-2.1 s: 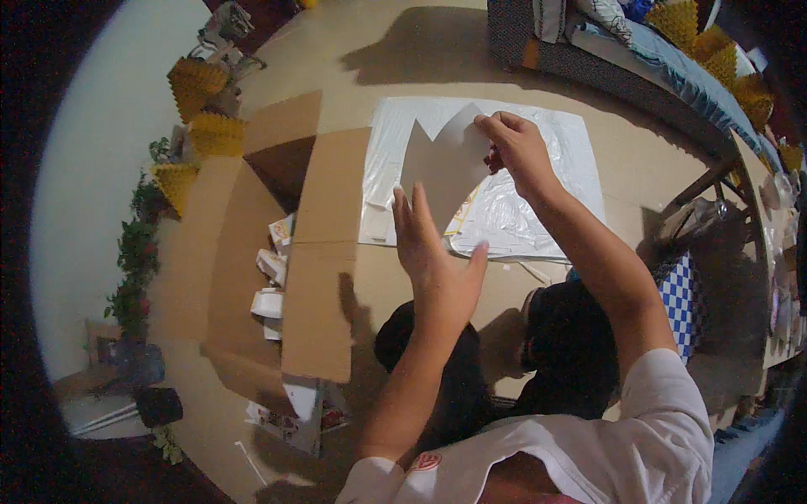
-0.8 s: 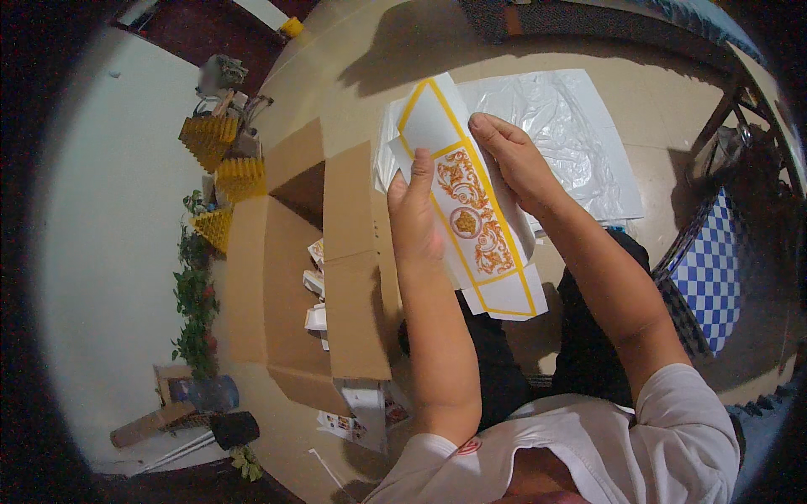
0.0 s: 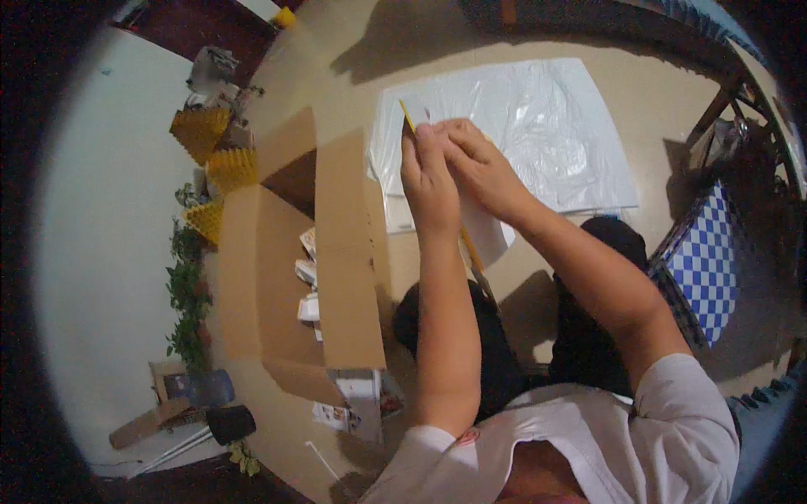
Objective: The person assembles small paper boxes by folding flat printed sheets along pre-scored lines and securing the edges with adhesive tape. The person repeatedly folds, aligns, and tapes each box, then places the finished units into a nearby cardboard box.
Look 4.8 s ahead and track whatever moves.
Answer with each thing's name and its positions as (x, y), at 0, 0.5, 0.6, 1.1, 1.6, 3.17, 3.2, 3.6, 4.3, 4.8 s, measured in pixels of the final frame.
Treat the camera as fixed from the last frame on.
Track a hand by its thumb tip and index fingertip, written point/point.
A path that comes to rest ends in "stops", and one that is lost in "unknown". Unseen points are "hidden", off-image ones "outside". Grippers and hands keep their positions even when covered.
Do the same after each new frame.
white paper box blank with yellow trim and orange print: (469, 227) (497, 152) (500, 149) (386, 145) (384, 148) (493, 191) (493, 192) (497, 207) (513, 173) (494, 181)
left hand: (424, 125)/(431, 115) (502, 149)/(478, 120) (514, 159)/(489, 123) (380, 139)/(338, 142) (375, 145)/(337, 147) (436, 141)/(457, 157) (437, 140)/(457, 157) (449, 136)/(460, 135) (481, 156)/(485, 172) (462, 147)/(487, 143)
right hand: (441, 141)/(433, 142) (502, 79)/(488, 88) (505, 79)/(493, 91) (449, 163)/(455, 175) (435, 208)/(429, 218) (497, 106)/(485, 122) (496, 108)/(484, 122) (488, 113)/(463, 132) (529, 81)/(516, 93) (496, 110)/(461, 135)

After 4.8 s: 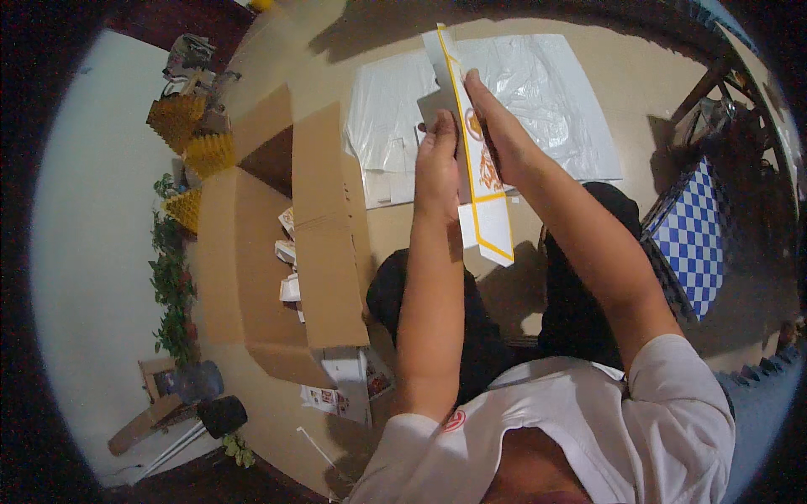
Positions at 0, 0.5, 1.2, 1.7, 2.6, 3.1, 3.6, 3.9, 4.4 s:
white paper box blank with yellow trim and orange print: (472, 145) (500, 101) (487, 94) (424, 133) (462, 173) (463, 194) (466, 190) (456, 179) (451, 158)
left hand: (438, 111)/(464, 108) (455, 121)/(460, 142) (413, 112)/(392, 89) (392, 120)/(374, 97) (387, 126)/(368, 116) (388, 135)/(379, 129) (401, 128)/(393, 122) (384, 132)/(378, 122) (387, 132)/(366, 126)
right hand: (472, 74)/(437, 101) (525, 38)/(502, 44) (482, 54)/(476, 47) (427, 161)/(434, 77) (459, 112)/(459, 106) (457, 122)/(458, 122) (454, 119)/(443, 120) (453, 126)/(447, 111) (461, 124)/(464, 96)

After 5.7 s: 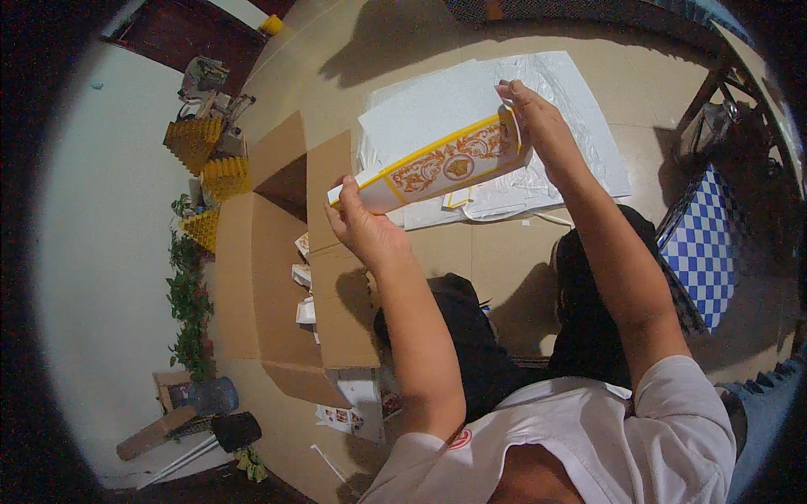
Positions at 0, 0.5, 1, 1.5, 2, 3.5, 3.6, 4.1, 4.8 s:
white paper box blank with yellow trim and orange print: (439, 151) (464, 165) (465, 173) (479, 169) (491, 184) (431, 119) (431, 119) (416, 126) (501, 154)
left hand: (347, 181)/(343, 179) (413, 162)/(403, 160) (426, 158)/(418, 154) (405, 158)/(395, 152) (460, 172)/(464, 168) (455, 164)/(448, 174) (457, 162)/(450, 173) (455, 162)/(448, 173) (507, 184)/(499, 196)
right hand: (513, 88)/(499, 90) (466, 177)/(441, 113) (478, 169)/(473, 155) (496, 127)/(494, 118) (479, 163)/(486, 148) (482, 121)/(473, 112) (481, 121)/(474, 107) (461, 156)/(461, 110) (612, 229)/(613, 225)

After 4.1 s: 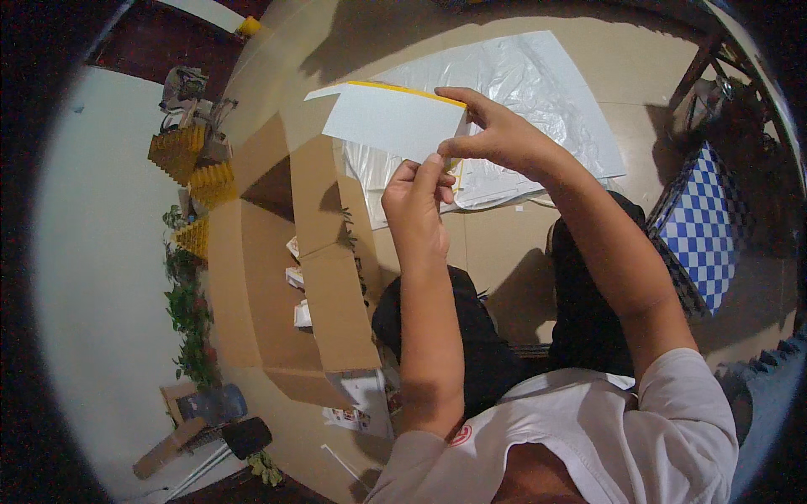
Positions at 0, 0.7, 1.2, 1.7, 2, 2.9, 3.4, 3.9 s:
white paper box blank with yellow trim and orange print: (393, 120) (488, 142) (522, 147) (524, 146) (513, 148) (470, 119) (469, 115) (504, 114)
left hand: (437, 154)/(432, 167) (496, 174)/(488, 187) (527, 175)/(523, 184) (528, 172)/(522, 186) (521, 173)/(515, 185) (525, 168)/(528, 178) (531, 173)/(531, 176) (528, 178)/(524, 181)
right hand: (444, 149)/(442, 98) (609, 209)/(609, 206) (601, 215)/(602, 217) (606, 225)/(603, 228) (601, 225)/(597, 230) (545, 157)/(547, 132) (540, 157)/(549, 126) (591, 121)/(582, 98)

